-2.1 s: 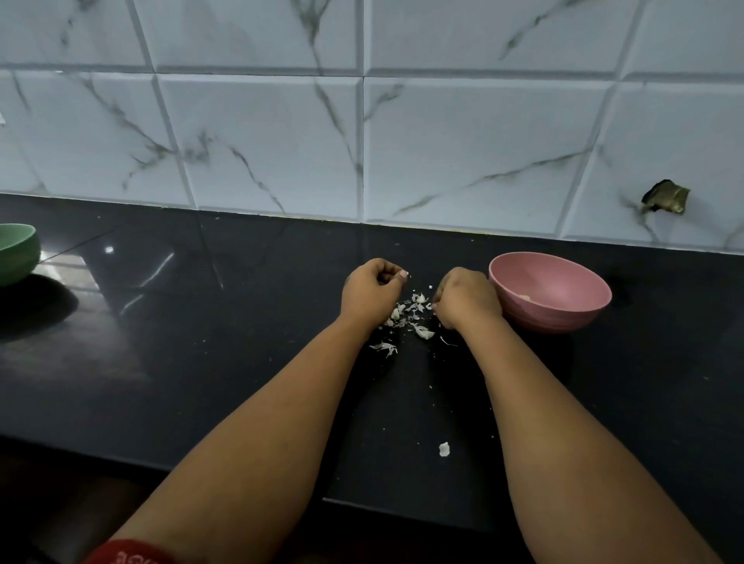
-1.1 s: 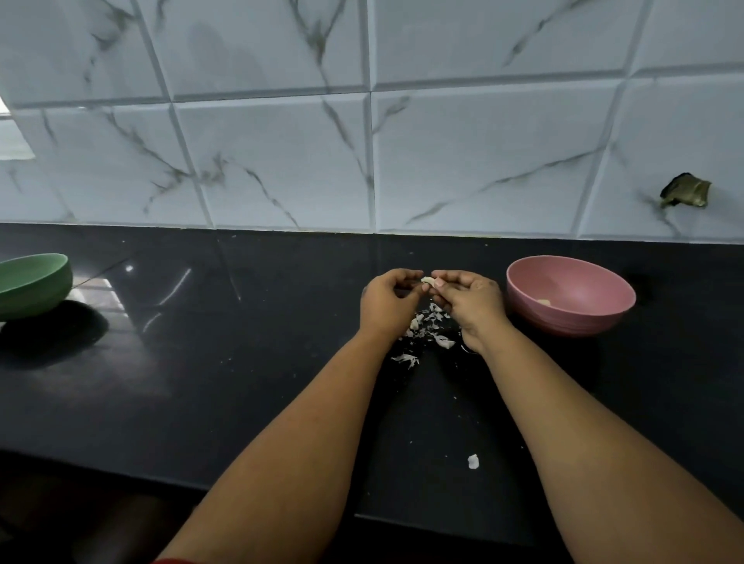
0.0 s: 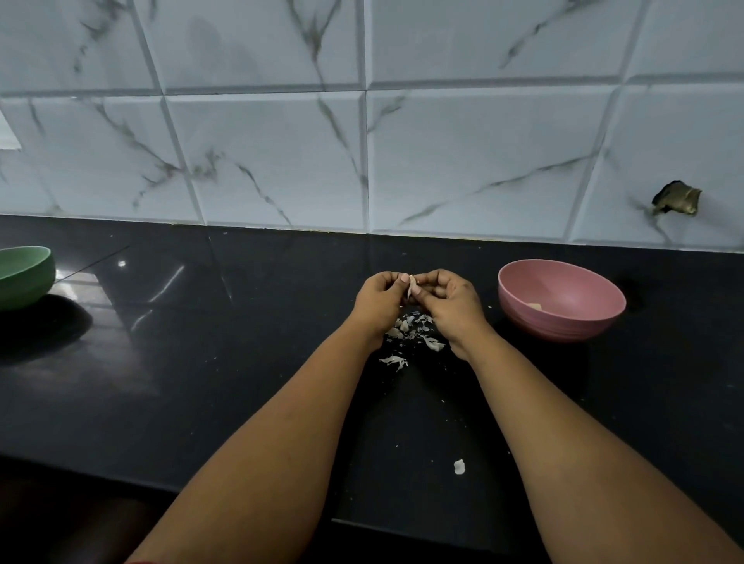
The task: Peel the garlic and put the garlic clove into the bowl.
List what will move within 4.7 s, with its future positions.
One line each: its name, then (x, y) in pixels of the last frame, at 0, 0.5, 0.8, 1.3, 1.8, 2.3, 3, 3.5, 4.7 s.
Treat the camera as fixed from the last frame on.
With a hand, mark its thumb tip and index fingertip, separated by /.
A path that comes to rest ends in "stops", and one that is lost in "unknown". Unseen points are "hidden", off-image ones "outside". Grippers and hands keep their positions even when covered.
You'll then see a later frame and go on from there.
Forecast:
garlic clove: (412, 284) (411, 280) (426, 275) (430, 282) (420, 284) (418, 291) (417, 277) (399, 271) (404, 280)
left hand: (405, 276)/(414, 287) (393, 280)/(401, 293) (390, 276)/(384, 296) (410, 305)/(401, 305) (413, 286)/(416, 286) (416, 294)/(422, 297) (417, 284)/(416, 283) (403, 275)/(406, 271) (403, 281)/(404, 275)
right hand: (410, 288)/(412, 284) (410, 287)/(407, 272) (425, 277)/(425, 267) (439, 277)/(437, 275) (423, 285)/(426, 282) (428, 287)/(426, 288) (420, 283)/(418, 281) (414, 281)/(413, 283) (437, 292)/(427, 283)

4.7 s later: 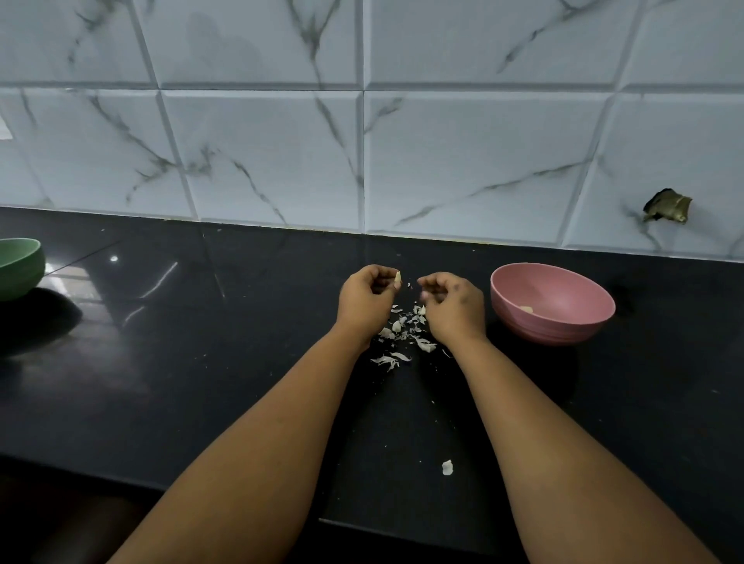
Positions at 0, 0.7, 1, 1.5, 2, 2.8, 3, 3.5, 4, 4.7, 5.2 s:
garlic clove: (398, 280) (408, 284) (412, 289) (421, 291) (424, 283) (408, 269) (412, 277) (413, 283) (408, 287) (416, 285) (415, 289)
left hand: (397, 282)/(398, 276) (408, 293)/(406, 284) (412, 297)/(404, 283) (419, 300)/(413, 283) (417, 291)/(415, 279) (400, 272)/(407, 275) (405, 280)/(409, 282) (409, 286)/(409, 287) (407, 288)/(406, 288) (411, 289)/(411, 289) (413, 290)/(413, 290)
right hand: (429, 293)/(420, 284) (410, 282)/(411, 285) (414, 284)/(415, 292) (423, 280)/(415, 290) (436, 271)/(430, 283) (436, 273)/(423, 263) (416, 278)/(413, 267) (415, 284)/(418, 280) (411, 288)/(416, 286) (417, 288)/(424, 287) (420, 287)/(422, 287)

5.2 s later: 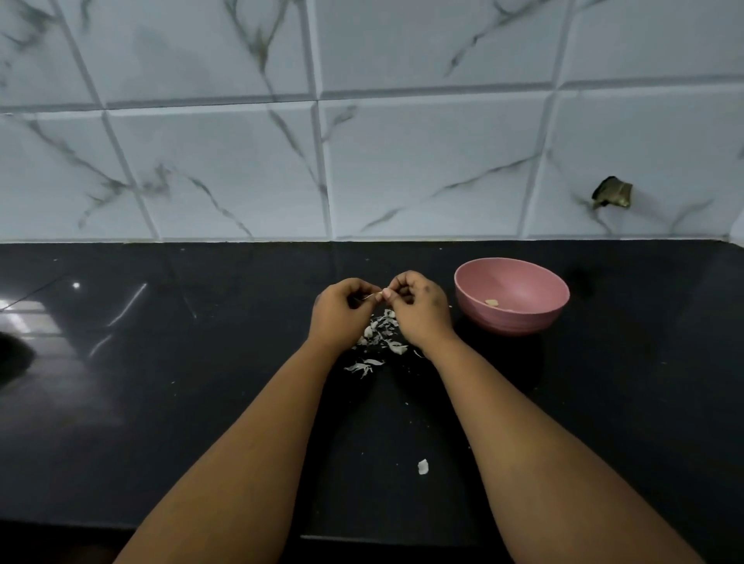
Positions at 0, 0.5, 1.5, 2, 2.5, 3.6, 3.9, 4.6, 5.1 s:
garlic clove: (382, 293) (385, 290) (375, 289) (368, 284) (373, 289) (388, 287) (391, 287) (378, 290) (374, 286)
left hand: (381, 294)/(381, 295) (384, 295)/(382, 296) (376, 292)/(379, 284) (364, 288)/(372, 274) (372, 297)/(372, 275) (381, 291)/(383, 298) (370, 288)/(376, 299) (373, 291)/(376, 288) (358, 279)/(373, 288)
right hand: (388, 291)/(389, 290) (390, 289)/(391, 289) (399, 283)/(400, 277) (387, 291)/(386, 290) (382, 288)/(385, 276) (390, 285)/(386, 278) (390, 286)/(385, 276) (381, 294)/(373, 288) (376, 294)/(374, 286)

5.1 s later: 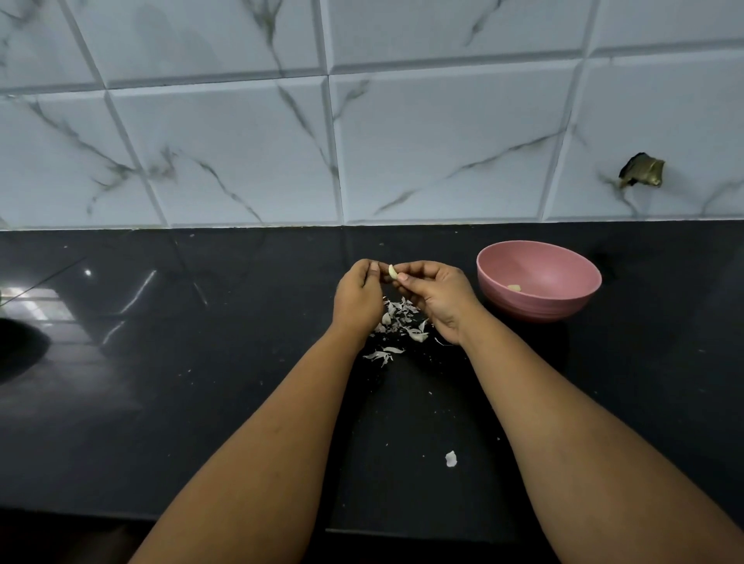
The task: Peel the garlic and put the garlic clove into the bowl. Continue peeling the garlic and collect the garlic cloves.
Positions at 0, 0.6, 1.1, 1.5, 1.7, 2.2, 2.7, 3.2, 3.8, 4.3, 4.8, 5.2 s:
garlic clove: (393, 271) (394, 272) (398, 272) (398, 274) (395, 276) (402, 276) (498, 239) hidden hidden hidden hidden hidden
thin papery garlic piece: (417, 335) (417, 335) (417, 335) (417, 335) (417, 335) (417, 335) (417, 335) (417, 335) (404, 287) (407, 283) (399, 275) (423, 275)
left hand: (375, 264)/(391, 273) (383, 267)/(390, 270) (392, 272)/(395, 273) (386, 269)/(392, 273) (384, 268)/(395, 276) (390, 272)/(399, 273) (393, 274)/(397, 269) (363, 265)/(360, 290) (398, 284)/(395, 279) (398, 280)/(402, 278) (398, 280)/(392, 270) (403, 286)/(393, 260)
right hand: (395, 280)/(392, 271) (398, 277)/(396, 269) (397, 276)/(401, 268) (410, 265)/(408, 262) (400, 276)/(402, 271) (410, 266)/(401, 267) (501, 238)/(490, 227) (435, 271)/(426, 264) (405, 286)/(406, 287) (416, 264)/(408, 276) (424, 266)/(417, 263) (423, 273)/(422, 262)

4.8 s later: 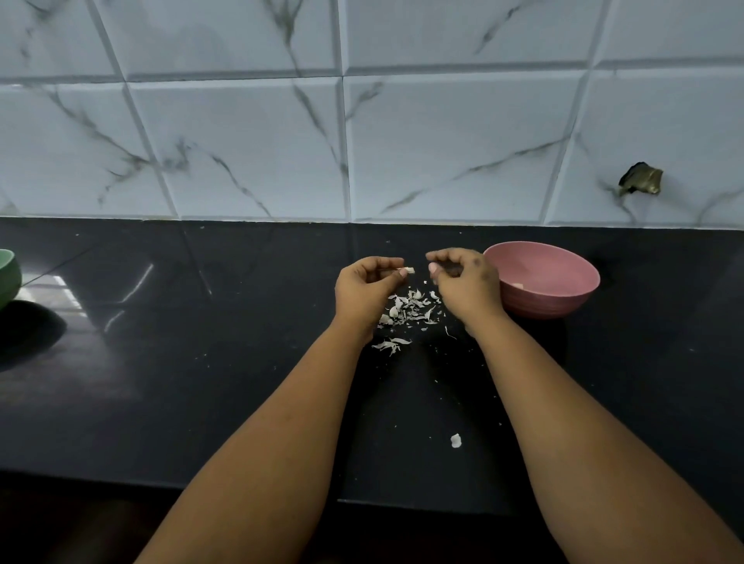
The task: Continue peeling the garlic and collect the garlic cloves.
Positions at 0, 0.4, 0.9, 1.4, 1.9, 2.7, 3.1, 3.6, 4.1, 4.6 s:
thin papery garlic piece: (408, 270) (430, 271) hidden hidden hidden hidden hidden hidden hidden hidden
garlic clove: hidden hidden hidden hidden (419, 281) (408, 269) (404, 266) (403, 269) (412, 265) (432, 260)
left hand: (407, 275)/(402, 265) (412, 281)/(402, 256) (399, 273)/(396, 267) (396, 272)/(396, 268) (414, 283)/(404, 271) (405, 271)/(404, 263) (403, 266)/(400, 264) (399, 264)/(400, 271) (402, 267)/(404, 272) (397, 262)/(401, 287)
right hand: (432, 263)/(425, 259) (430, 269)/(431, 259) (429, 263)/(423, 264) (441, 283)/(433, 284) (429, 280)/(423, 280) (411, 280)/(415, 267) (403, 273)/(403, 257) (403, 272)/(402, 252) (407, 272)/(408, 261) (429, 270)/(428, 256)

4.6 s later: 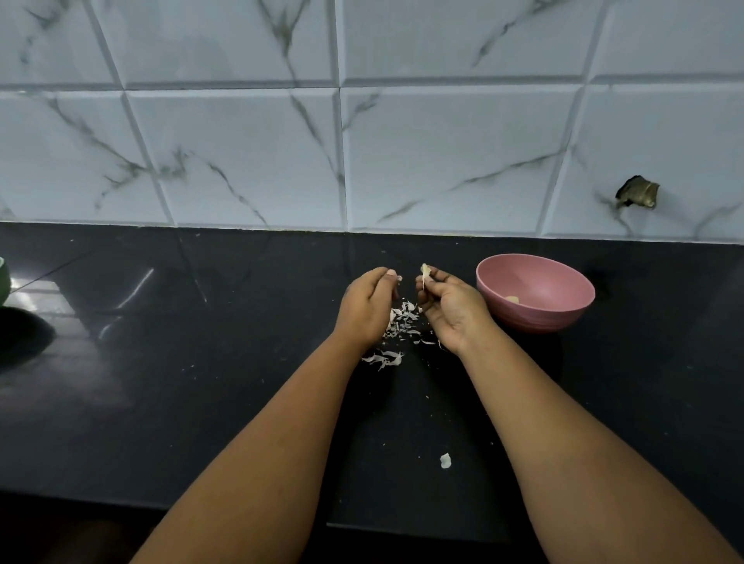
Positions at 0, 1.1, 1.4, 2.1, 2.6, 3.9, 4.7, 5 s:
garlic clove: (425, 272) (394, 284) (394, 282) (393, 284) (400, 285) (404, 285) (402, 280) (401, 280)
left hand: (390, 273)/(393, 299) (388, 280)/(394, 280) (385, 279)/(391, 278) (384, 282)/(394, 286) (375, 277)/(387, 294) (400, 288)/(400, 285) (398, 281)/(399, 282) (395, 280)/(397, 281)
right hand: (422, 282)/(422, 268) (397, 288)/(394, 277) (389, 287)/(391, 279) (394, 282)/(395, 280) (397, 284)/(399, 276) (408, 286)/(422, 271) (413, 292)/(411, 284) (420, 294)/(402, 280)

